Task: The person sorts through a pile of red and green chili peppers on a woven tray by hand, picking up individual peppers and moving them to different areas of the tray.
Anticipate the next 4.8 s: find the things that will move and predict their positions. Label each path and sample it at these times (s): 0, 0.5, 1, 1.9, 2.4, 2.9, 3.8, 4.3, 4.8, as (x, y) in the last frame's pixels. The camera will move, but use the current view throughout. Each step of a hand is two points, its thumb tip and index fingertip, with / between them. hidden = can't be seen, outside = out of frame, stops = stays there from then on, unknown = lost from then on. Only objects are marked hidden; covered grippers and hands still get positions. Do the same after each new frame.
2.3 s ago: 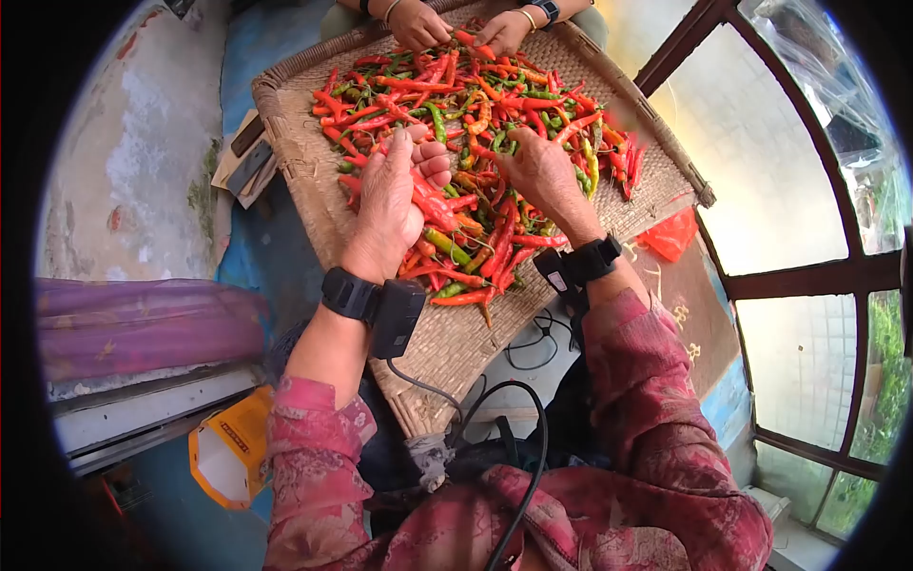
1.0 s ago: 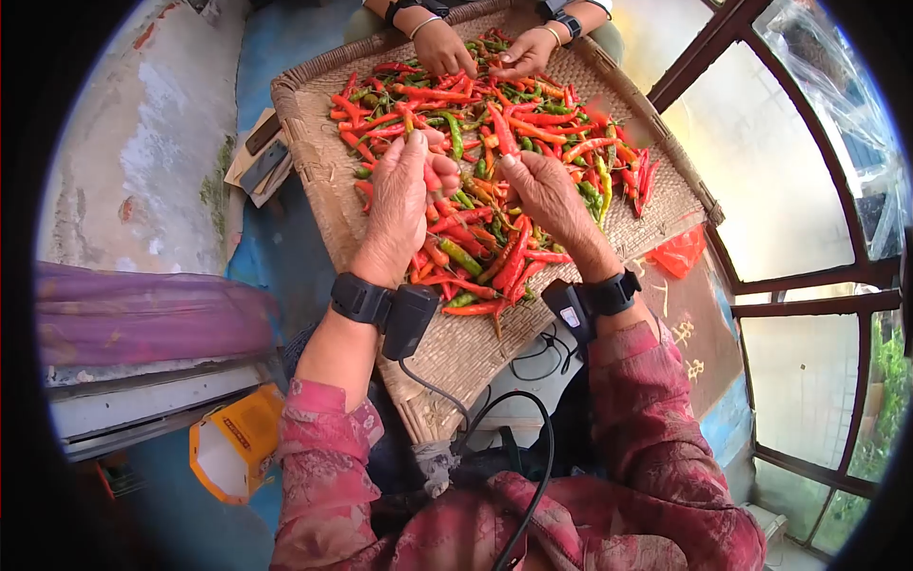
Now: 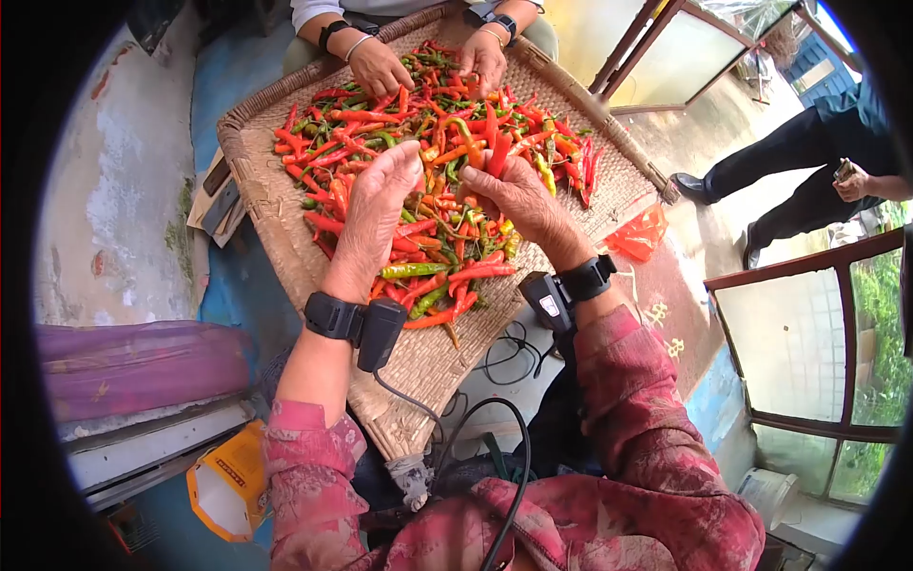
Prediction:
plump red chili pepper: (499, 153) (418, 194) (375, 201) hidden hidden hidden hidden hidden hidden
long curved orange-red chili pepper: (435, 317) (435, 317) (435, 317) (435, 317) (435, 317) (435, 317) (442, 135) (409, 195) (487, 132)
left hand: (418, 155)/(417, 142) (402, 159)/(419, 171) (360, 159)/(370, 161) (417, 142)/(396, 132) (423, 179)/(425, 173) (434, 192)/(435, 183) (435, 199)/(441, 189) (405, 185)/(416, 174) (361, 163)/(369, 155)
right hand: (465, 172)/(467, 190) (408, 221)/(410, 256) (488, 275)/(482, 262) (484, 165)/(481, 171) (463, 170)/(465, 189) (471, 307)/(460, 289) (455, 177)/(449, 179) (401, 234)/(407, 205) (454, 161)/(468, 167)

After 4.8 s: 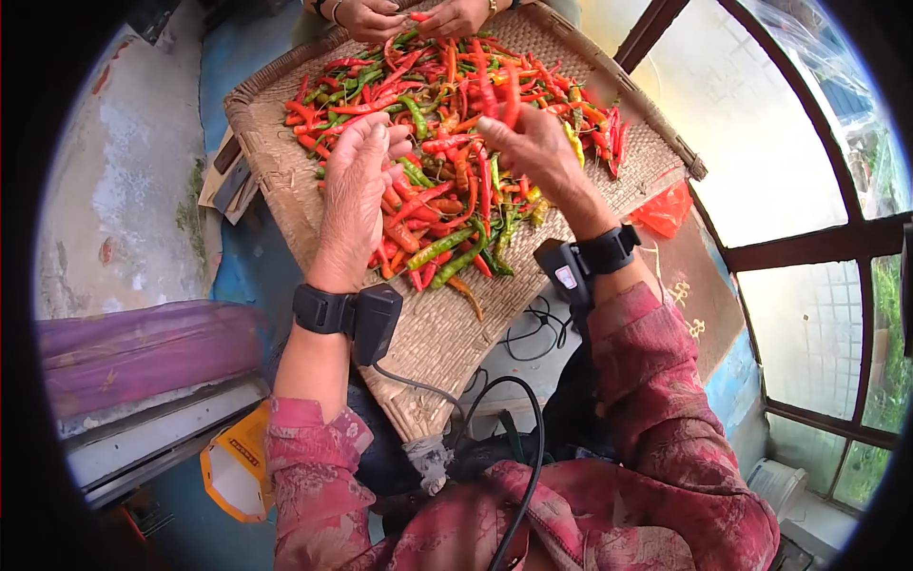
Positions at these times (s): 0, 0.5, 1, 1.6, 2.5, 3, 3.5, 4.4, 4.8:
light green chili pepper: (439, 247) (427, 203) (471, 112) (524, 72) stops
thick red chili pepper: hidden hidden hidden hidden (504, 129) (480, 142) hidden hidden hidden
left hand: (377, 125)/(386, 119) (375, 136)/(391, 134) (428, 156)/(434, 149) (393, 145)/(402, 137) (479, 161)/(481, 174) (460, 158)/(469, 174) (396, 141)/(402, 130) (324, 139)/(336, 130) (316, 136)/(329, 128)
right hand: (478, 124)/(492, 131) (465, 212)/(470, 195) (461, 126)/(456, 137) (461, 159)/(456, 121) (486, 97)/(487, 90) (449, 148)/(450, 156) (465, 138)/(474, 128) (446, 115)/(451, 118) (408, 127)/(426, 111)

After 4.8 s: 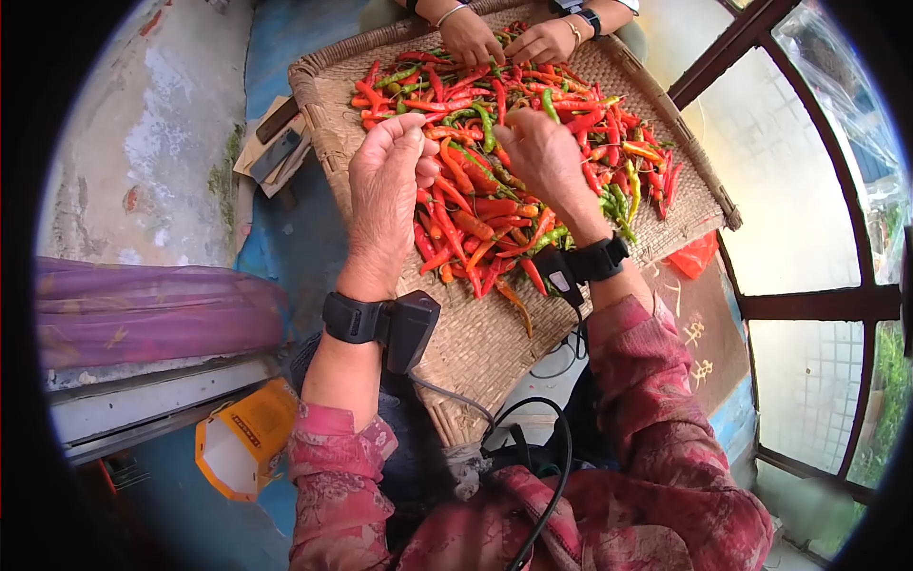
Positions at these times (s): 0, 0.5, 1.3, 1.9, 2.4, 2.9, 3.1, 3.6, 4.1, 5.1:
orange-red chili pepper: hidden (504, 135) (485, 201) (498, 181) hidden hidden hidden hidden hidden hidden
pair of red chili peppers: hidden hidden hidden hidden hidden hidden hidden (474, 133) (525, 166) (521, 173)
left hand: (414, 127)/(425, 121) (470, 149)/(468, 141) (501, 166)/(504, 136) (481, 123)/(496, 131) (448, 125)/(455, 124) (464, 185)/(460, 182) (460, 185)/(457, 179) (464, 178)/(459, 179) (499, 133)/(522, 153) (521, 167)/(520, 161)
right hand: (493, 137)/(510, 125) (504, 160)/(518, 151) (517, 226)/(522, 214) (555, 182)/(563, 147) (565, 155)/(589, 113) (556, 174)/(556, 160) (531, 163)/(537, 128) (497, 168)/(495, 143) (526, 183)/(495, 146) (519, 192)/(494, 208)

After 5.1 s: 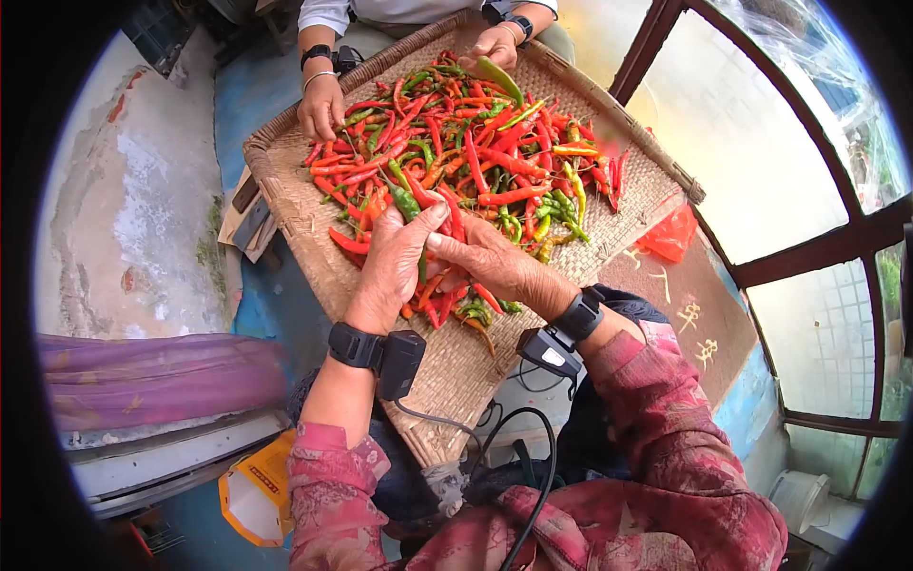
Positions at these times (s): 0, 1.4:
right hand: (434, 226)/(423, 243) (472, 197)/(481, 188)

